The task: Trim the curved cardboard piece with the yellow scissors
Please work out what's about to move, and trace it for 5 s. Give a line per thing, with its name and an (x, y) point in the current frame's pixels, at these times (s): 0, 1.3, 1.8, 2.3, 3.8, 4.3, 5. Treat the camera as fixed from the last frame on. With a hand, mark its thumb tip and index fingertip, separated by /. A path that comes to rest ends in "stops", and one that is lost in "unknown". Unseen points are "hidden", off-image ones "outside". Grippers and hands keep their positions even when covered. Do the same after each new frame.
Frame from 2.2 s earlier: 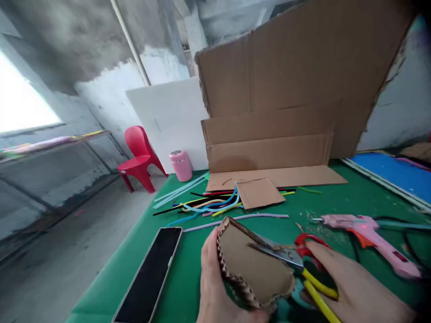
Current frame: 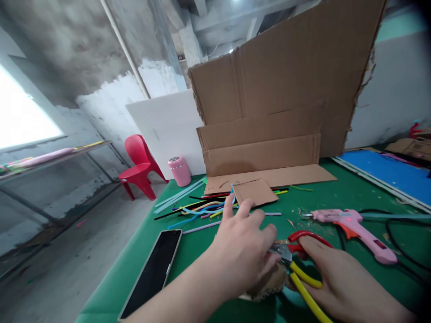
curved corrugated cardboard piece: (265, 282) (251, 274) (253, 250) (255, 261) (257, 264) (253, 266) (255, 269)
yellow and red scissors: (287, 255) (288, 255) (290, 247) (291, 252) (287, 253) (285, 255) (291, 262)
left hand: (279, 254)/(273, 239) (249, 217)/(248, 232) (263, 296)/(219, 215) (259, 286)/(219, 229) (240, 264)/(219, 233) (243, 270)/(217, 231) (267, 301)/(221, 231)
right hand: (293, 274)/(297, 264) (291, 277)/(295, 263) (292, 264)/(296, 257) (298, 268)/(293, 244) (302, 269)/(289, 252) (302, 271)/(290, 255) (306, 279)/(297, 268)

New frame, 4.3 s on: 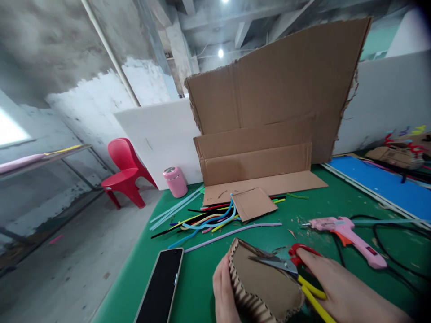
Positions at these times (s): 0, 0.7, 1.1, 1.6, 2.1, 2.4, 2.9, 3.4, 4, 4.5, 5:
left hand: (254, 289)/(225, 251) outside/(230, 252) (278, 320)/(230, 253) outside/(225, 256) (278, 320)/(225, 256) (266, 303)/(222, 259) (274, 315)/(222, 257) (276, 316)/(222, 259) (274, 316)/(223, 259) outside/(226, 255) (272, 315)/(223, 256)
right hand: (310, 285)/(296, 269) (314, 293)/(304, 282) (309, 288)/(302, 277) (307, 291)/(296, 255) (310, 290)/(296, 254) (311, 295)/(298, 254) (311, 291)/(296, 259) (303, 292)/(294, 265) (305, 295)/(296, 258) (308, 300)/(293, 268) (310, 302)/(295, 264)

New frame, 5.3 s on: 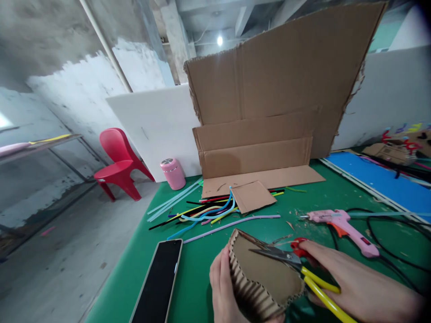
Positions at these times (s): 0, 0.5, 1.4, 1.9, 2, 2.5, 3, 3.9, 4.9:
curved corrugated cardboard piece: (264, 276) (264, 279) (263, 277) (269, 280) (269, 280) (270, 282) (270, 282) (271, 282) (276, 284)
left hand: (271, 298)/(223, 251) (234, 284)/(222, 251) (274, 304)/(222, 248) (278, 309)/(223, 249) (279, 306)/(225, 248) (233, 282)/(224, 252) (229, 279)/(227, 250) (230, 282)/(227, 252) (234, 283)/(238, 256)
right hand: (308, 289)/(297, 248) (305, 283)/(301, 266) (303, 282)/(295, 258) (312, 282)/(299, 247) (315, 284)/(299, 247) (305, 282)/(293, 258) (308, 284)/(298, 273) (311, 292)/(296, 256) (305, 281)/(293, 269)

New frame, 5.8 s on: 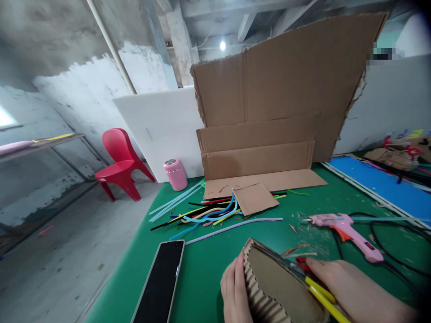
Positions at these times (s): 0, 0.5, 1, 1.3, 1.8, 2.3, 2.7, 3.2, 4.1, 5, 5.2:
curved corrugated cardboard piece: (279, 287) (279, 286) (274, 283) (268, 280) (271, 285) (270, 285) (257, 275) (263, 278) (266, 282) stops
yellow and red scissors: (300, 273) (300, 269) (307, 273) (310, 275) (317, 283) (315, 280) (313, 269) (312, 275) (309, 273) (305, 269) (302, 268)
left hand: (235, 281)/(240, 257) (247, 282)/(238, 253) (276, 305)/(235, 248) (281, 316)/(228, 250) (236, 267)/(226, 248) (229, 261)/(228, 249) (265, 300)/(213, 254) (265, 299)/(217, 255) (257, 297)/(220, 256) (240, 273)/(228, 254) (236, 266)/(226, 254)
right hand: (309, 288)/(307, 286) (312, 284)/(299, 273) unknown

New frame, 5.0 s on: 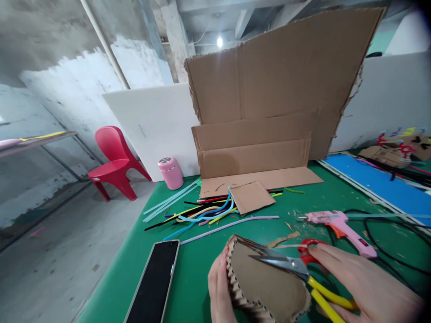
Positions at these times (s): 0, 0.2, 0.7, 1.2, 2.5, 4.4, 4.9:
left hand: (236, 273)/(224, 253) (231, 266)/(222, 254) (235, 269)/(224, 255) (227, 266)/(221, 258) (248, 271)/(231, 244) (234, 280)/(232, 248) (237, 283)/(234, 250)
right hand: (328, 289)/(310, 254) (328, 285)/(306, 256) (327, 288)/(307, 261) (327, 287)/(307, 264) (313, 288)/(299, 254) unknown

